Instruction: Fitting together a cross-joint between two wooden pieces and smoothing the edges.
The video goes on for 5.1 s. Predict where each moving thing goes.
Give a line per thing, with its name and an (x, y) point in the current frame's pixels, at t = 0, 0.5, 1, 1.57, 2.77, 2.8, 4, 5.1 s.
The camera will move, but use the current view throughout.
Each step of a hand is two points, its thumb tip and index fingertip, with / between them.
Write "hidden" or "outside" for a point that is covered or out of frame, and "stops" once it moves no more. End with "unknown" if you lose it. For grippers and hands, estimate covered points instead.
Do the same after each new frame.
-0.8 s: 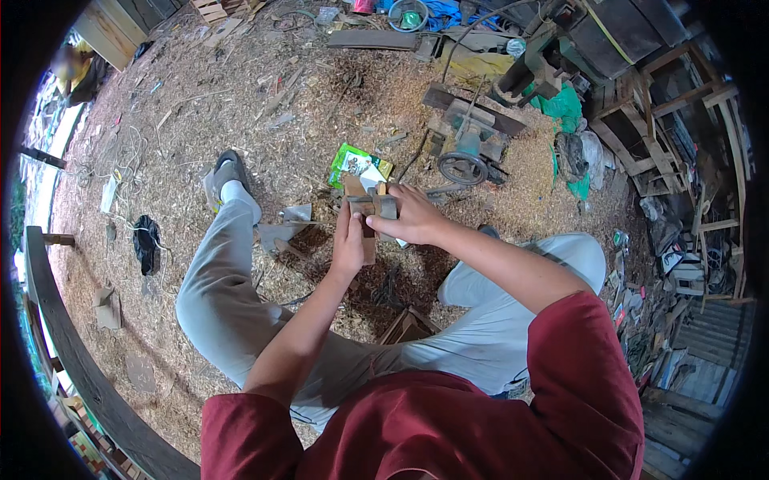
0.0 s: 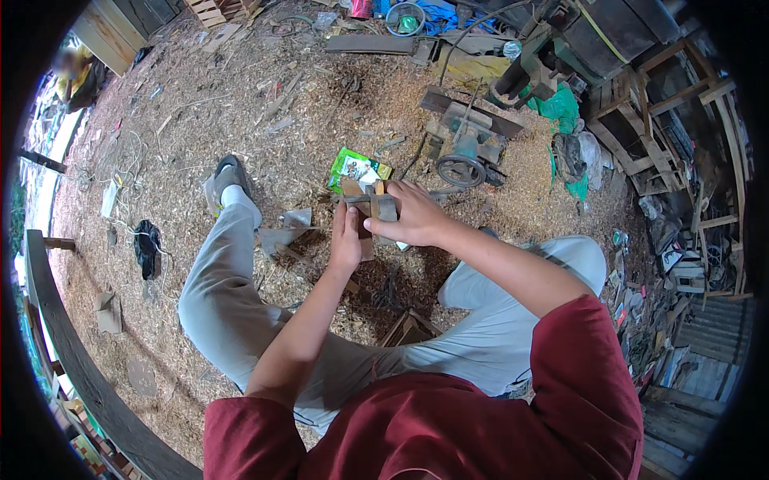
dark cross-shaped wooden marking gauge: (383, 206) (380, 207) (383, 207) (380, 210) (383, 222) (383, 223) (386, 207) (379, 218)
left hand: (347, 207)/(351, 196) (347, 209)/(349, 198) (350, 211)/(353, 200) (348, 214)/(354, 201) (361, 229)/(349, 206) (361, 229)/(349, 206) (357, 219)/(357, 205) (365, 241)/(348, 215)
right hand: (368, 228)/(381, 189) (367, 229)/(382, 192) (368, 225)/(385, 190) (365, 228)/(383, 195) (380, 242)/(391, 208) (380, 241)/(391, 207) (380, 213)/(390, 211) (375, 231)/(385, 212)

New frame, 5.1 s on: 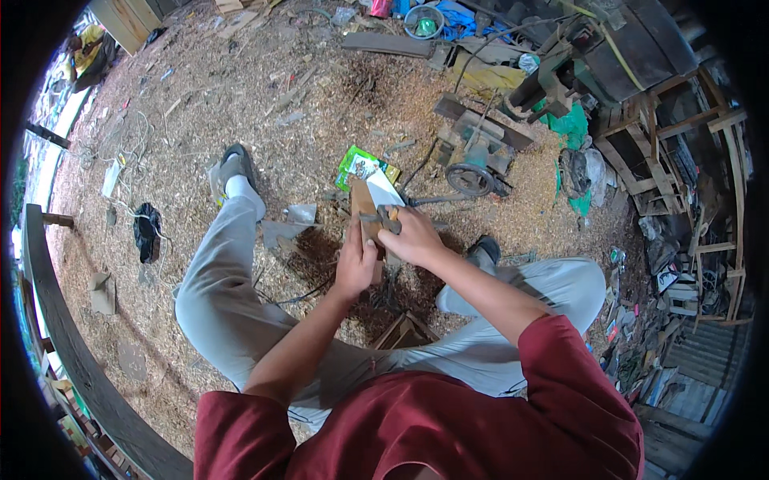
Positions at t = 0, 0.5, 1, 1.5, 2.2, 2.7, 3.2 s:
long light-brown wooden piece: (368, 226) (368, 229) (365, 228) (362, 229) (361, 227) (364, 245) (378, 233)
dark cross-shaped wooden marking gauge: (387, 220) (386, 225) (383, 233) (379, 229) (376, 224) (378, 241) (393, 238)
left hand: (372, 242)/(356, 214) (370, 246)/(355, 217) (379, 259)/(352, 228) (381, 275)/(353, 237) (374, 266)/(349, 232) (334, 251)/(361, 250) (376, 254)/(371, 240)
right hand: (383, 233)/(393, 215) (380, 241)/(392, 211) (381, 247)/(389, 220) (379, 243)/(384, 217) (374, 239)/(378, 210) (370, 265)/(379, 226) (382, 249)/(396, 226)

